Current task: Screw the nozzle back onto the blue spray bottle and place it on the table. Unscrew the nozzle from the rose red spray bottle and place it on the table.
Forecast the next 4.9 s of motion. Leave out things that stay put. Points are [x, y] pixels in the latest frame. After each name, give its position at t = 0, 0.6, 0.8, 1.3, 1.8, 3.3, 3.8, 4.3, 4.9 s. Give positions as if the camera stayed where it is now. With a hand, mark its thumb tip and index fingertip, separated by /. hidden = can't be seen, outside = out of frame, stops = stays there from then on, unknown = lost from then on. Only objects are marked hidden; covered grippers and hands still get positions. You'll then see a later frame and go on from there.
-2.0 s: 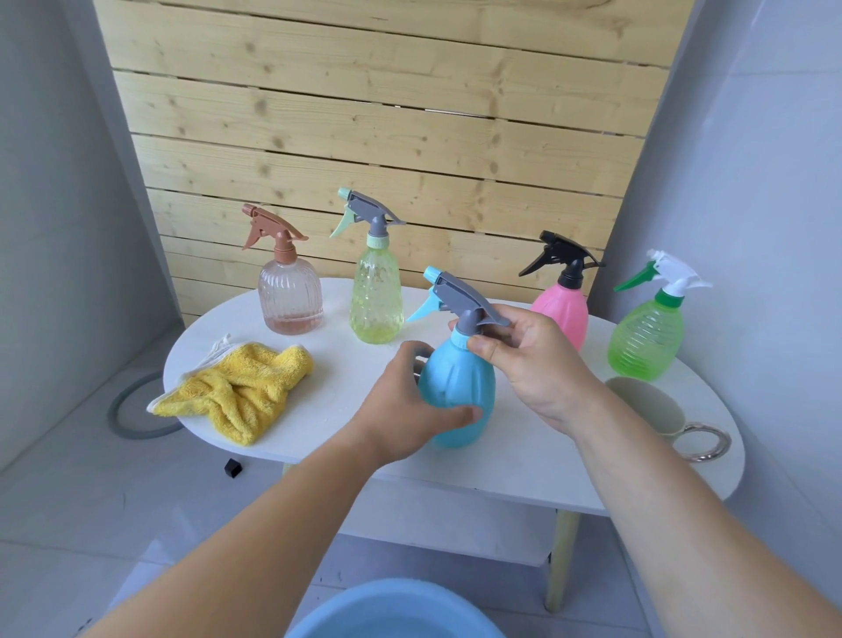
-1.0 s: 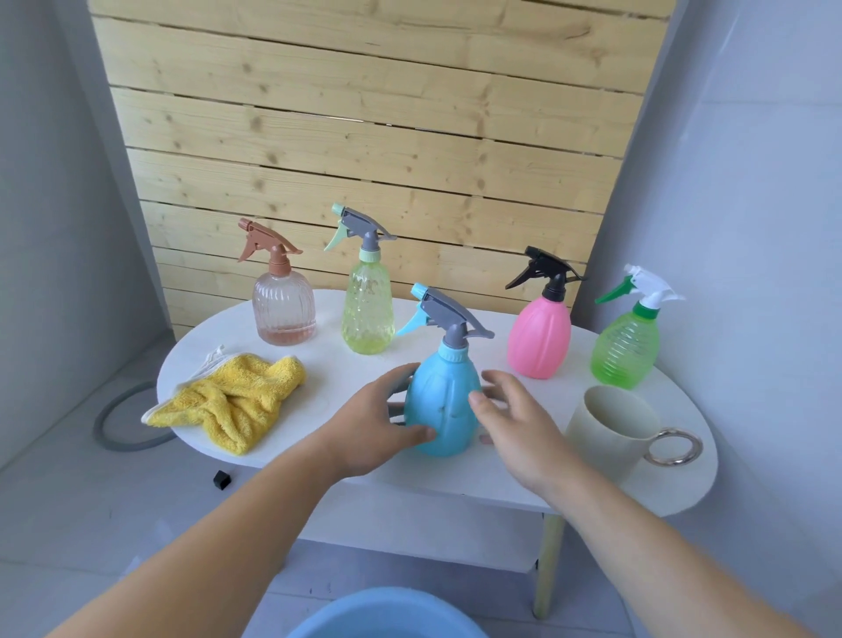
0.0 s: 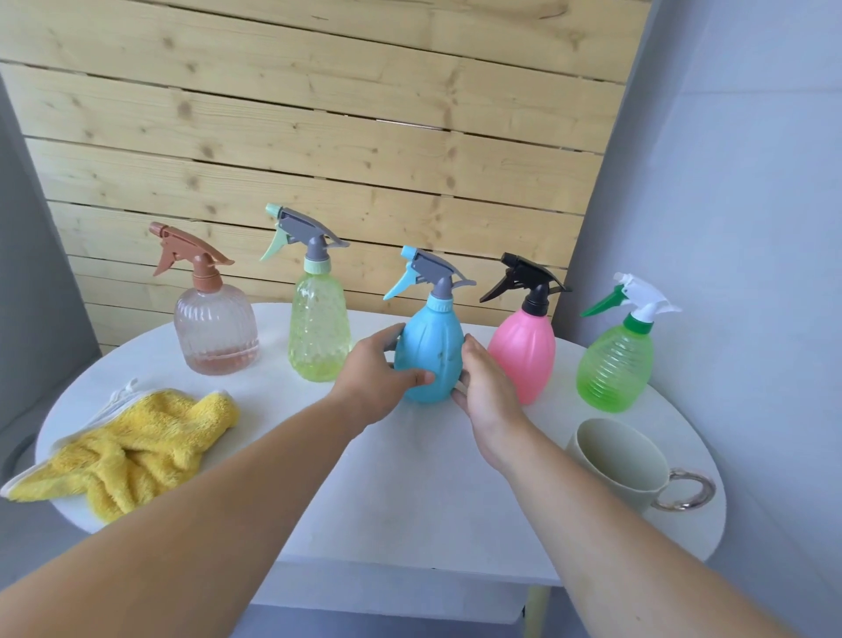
rose red bottle: [522, 355] [522, 355] [522, 355] [534, 360] [550, 416] outside outside outside outside
black spray nozzle: [528, 278] [528, 278] [528, 278] [527, 276] [567, 285] [497, 495] [503, 488] [483, 479] [565, 383]
left hand: [432, 377]/[418, 326] [427, 375]/[388, 323] [420, 370]/[385, 353] [496, 391]/[483, 372] [559, 472]/[489, 352] outside/[452, 624] outside outside/[461, 635] outside/[352, 632]
right hand: [459, 340]/[445, 332] [462, 340]/[449, 362] [486, 316]/[483, 312] [540, 292]/[537, 278] [581, 307]/[585, 292] [486, 550]/[477, 530] [496, 546]/[479, 520] [473, 538]/[460, 508] [536, 402]/[560, 401]

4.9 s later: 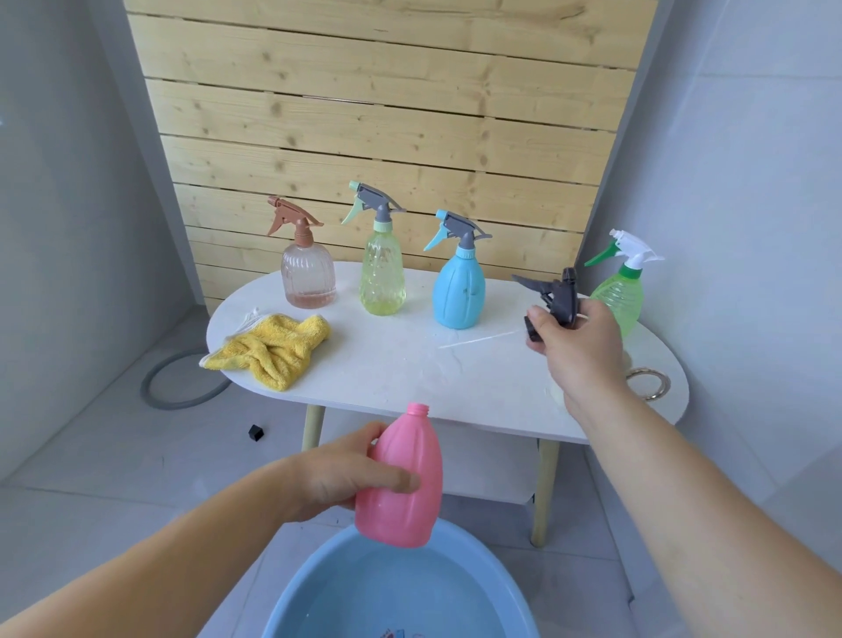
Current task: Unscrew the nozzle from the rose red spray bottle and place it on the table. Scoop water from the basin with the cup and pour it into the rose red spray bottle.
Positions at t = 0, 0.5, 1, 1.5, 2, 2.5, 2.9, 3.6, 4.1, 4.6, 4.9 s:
rose red bottle: [403, 479] [426, 481] [449, 465] [495, 475] [489, 488] [390, 605] outside outside outside outside outside
black spray nozzle: [556, 300] [486, 364] [480, 371] stops
cream cup with gold ring handle: [621, 370] [621, 370] [621, 370] [599, 377] [577, 378] [455, 536] [422, 605] [427, 608] [426, 612] [409, 615] [400, 588]
left hand: [419, 489]/[415, 440] [440, 489]/[432, 438] [467, 476]/[451, 430] [514, 489]/[494, 436] [508, 508]/[490, 444] outside/[396, 546] outside/[377, 632] outside outside outside outside/[350, 625]
right hand: [534, 309]/[552, 311] [476, 361]/[499, 363] [544, 322]/[548, 326] [628, 345]/[631, 383] [619, 366]/[614, 400] [498, 522]/[501, 556] [453, 604]/[449, 634] [446, 631]/outside [451, 633]/outside [444, 616]/outside [445, 589]/[449, 622]

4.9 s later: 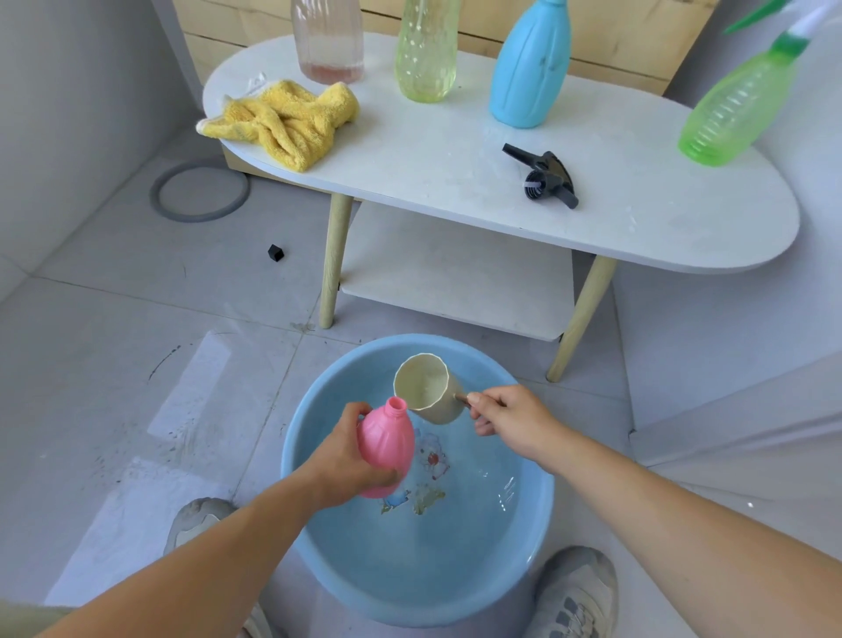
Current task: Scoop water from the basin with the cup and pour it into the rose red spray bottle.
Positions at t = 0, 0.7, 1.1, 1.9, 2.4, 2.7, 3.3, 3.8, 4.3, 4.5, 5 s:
rose red bottle: [385, 445] [398, 416] [402, 411] [400, 410] [402, 411] [399, 411] [400, 413] [399, 413] [395, 418] [387, 425] [392, 425]
cream cup with gold ring handle: [429, 388] [443, 357] [451, 348] [450, 338] [450, 333] [449, 330] [445, 321] [440, 316] [453, 339] [448, 387] [448, 397]
left hand: [398, 475]/[376, 416] [412, 457]/[395, 387] [420, 450]/[401, 381] [420, 449]/[398, 378] [419, 450]/[398, 380] [418, 450]/[397, 381] [418, 452]/[397, 383] [418, 455]/[398, 385] [413, 458]/[393, 392] [403, 462]/[386, 397] [408, 460]/[393, 398]
right hand: [470, 396]/[473, 422] [499, 364]/[493, 382] [508, 358]/[511, 385] [506, 352]/[500, 368] [507, 351]/[505, 371] [504, 352]/[506, 374] [501, 358]/[502, 369] [496, 362]/[503, 370] [488, 356]/[485, 379] [475, 390]/[479, 418] [461, 411]/[488, 433]

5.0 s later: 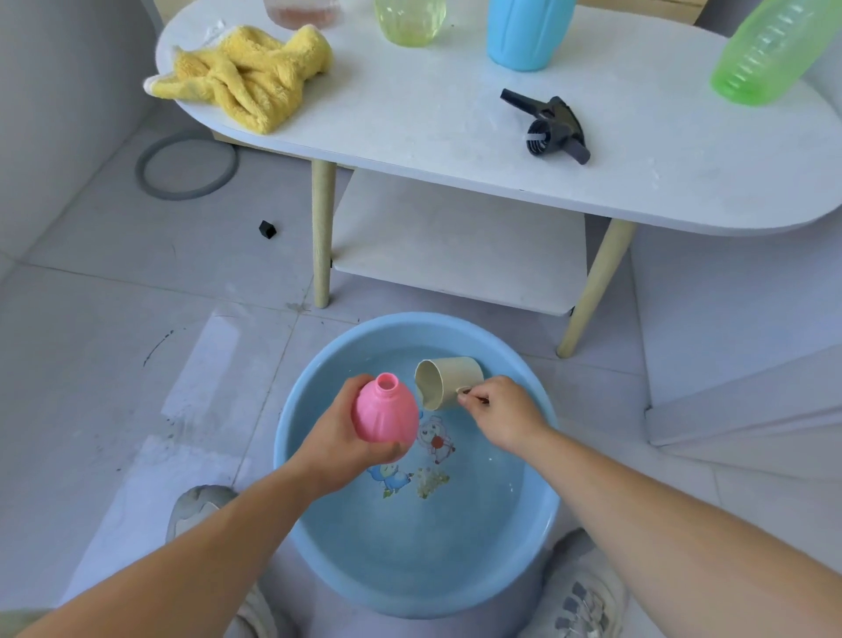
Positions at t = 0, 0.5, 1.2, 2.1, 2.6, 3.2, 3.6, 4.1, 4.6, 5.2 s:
rose red bottle: [385, 413] [382, 414] [374, 411] [391, 396] stops
cream cup with gold ring handle: [447, 381] [445, 390] [436, 356] [439, 329] [436, 326] [439, 317] [439, 313] [435, 308] [434, 304] [427, 303]
left hand: [404, 450]/[385, 385] [402, 453]/[381, 385] [396, 450]/[372, 381] [413, 439]/[391, 363] stops
right hand: [462, 395]/[490, 418] [461, 406]/[488, 428] [483, 358]/[483, 381] [506, 338]/[498, 349] [501, 339]/[492, 350] [503, 335]/[495, 342] [504, 333]/[498, 344] [501, 332]/[502, 350] [497, 339]/[500, 352] [494, 344]/[501, 354]

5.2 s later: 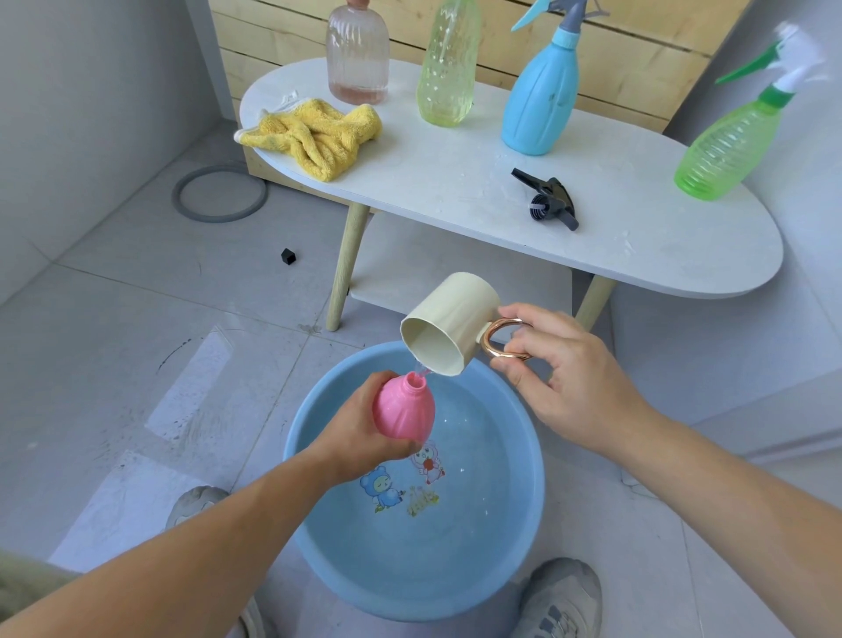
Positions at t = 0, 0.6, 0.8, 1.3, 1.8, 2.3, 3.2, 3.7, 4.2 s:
rose red bottle: [404, 409] [404, 409] [403, 408] [395, 417] [388, 428] [386, 427] [386, 421] [399, 415] [398, 410]
cream cup with gold ring handle: [449, 324] [441, 323] [434, 328] [449, 383] [443, 408] [444, 411] [443, 365] [445, 353] [447, 351]
left hand: [419, 448]/[405, 380] [421, 449]/[405, 380] [421, 448]/[405, 380] [412, 453]/[394, 389] [405, 462]/[387, 404] [405, 461]/[386, 402] [404, 457]/[386, 395] [416, 454]/[398, 389] [418, 447]/[397, 382]
right hand: [500, 358]/[503, 370] [493, 365]/[504, 371] [487, 370]/[505, 378] [477, 387]/[479, 412] [457, 424]/[473, 449] [455, 428]/[472, 452] [487, 374]/[484, 388] [499, 368]/[491, 374] [497, 369]/[495, 383]

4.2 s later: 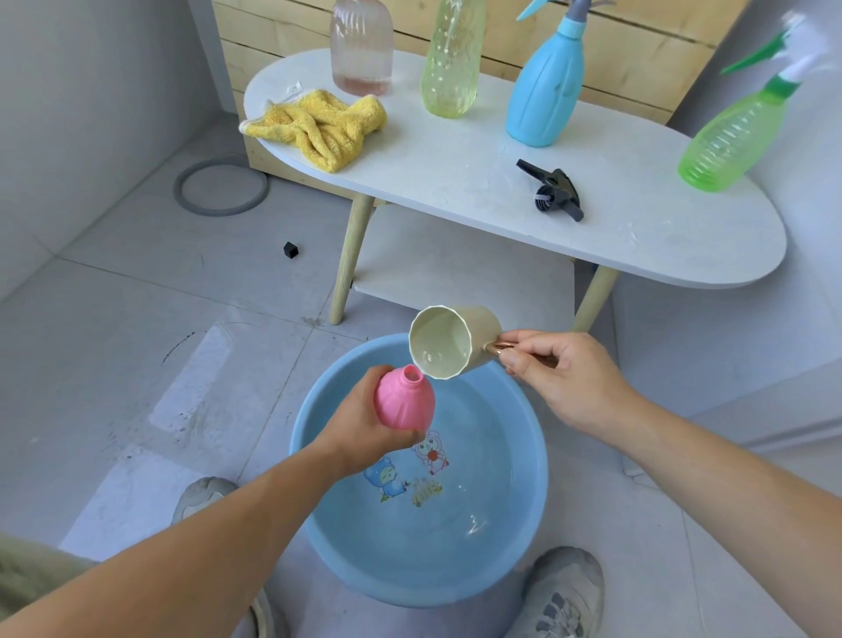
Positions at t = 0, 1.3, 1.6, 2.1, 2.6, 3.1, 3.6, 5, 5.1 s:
rose red bottle: [404, 400] [405, 399] [404, 400] [404, 402] [404, 401] [405, 402] [405, 402] [392, 416] [391, 416]
cream cup with gold ring handle: [454, 341] [457, 329] [454, 327] [453, 324] [451, 325] [448, 322] [442, 321] [453, 402] [453, 405]
left hand: [424, 437]/[403, 373] [423, 436]/[404, 374] [423, 436]/[404, 374] [424, 438]/[404, 376] [423, 439]/[404, 376] [424, 439]/[405, 377] [425, 438]/[404, 374] [411, 450]/[392, 390] [411, 449]/[393, 390]
right hand: [503, 358]/[501, 372] [509, 353]/[501, 360] [506, 353]/[499, 358] [501, 353]/[500, 365] [500, 359]/[498, 372] [498, 359]/[499, 370] [494, 363]/[501, 373] [464, 417]/[478, 437] [465, 417]/[477, 437]

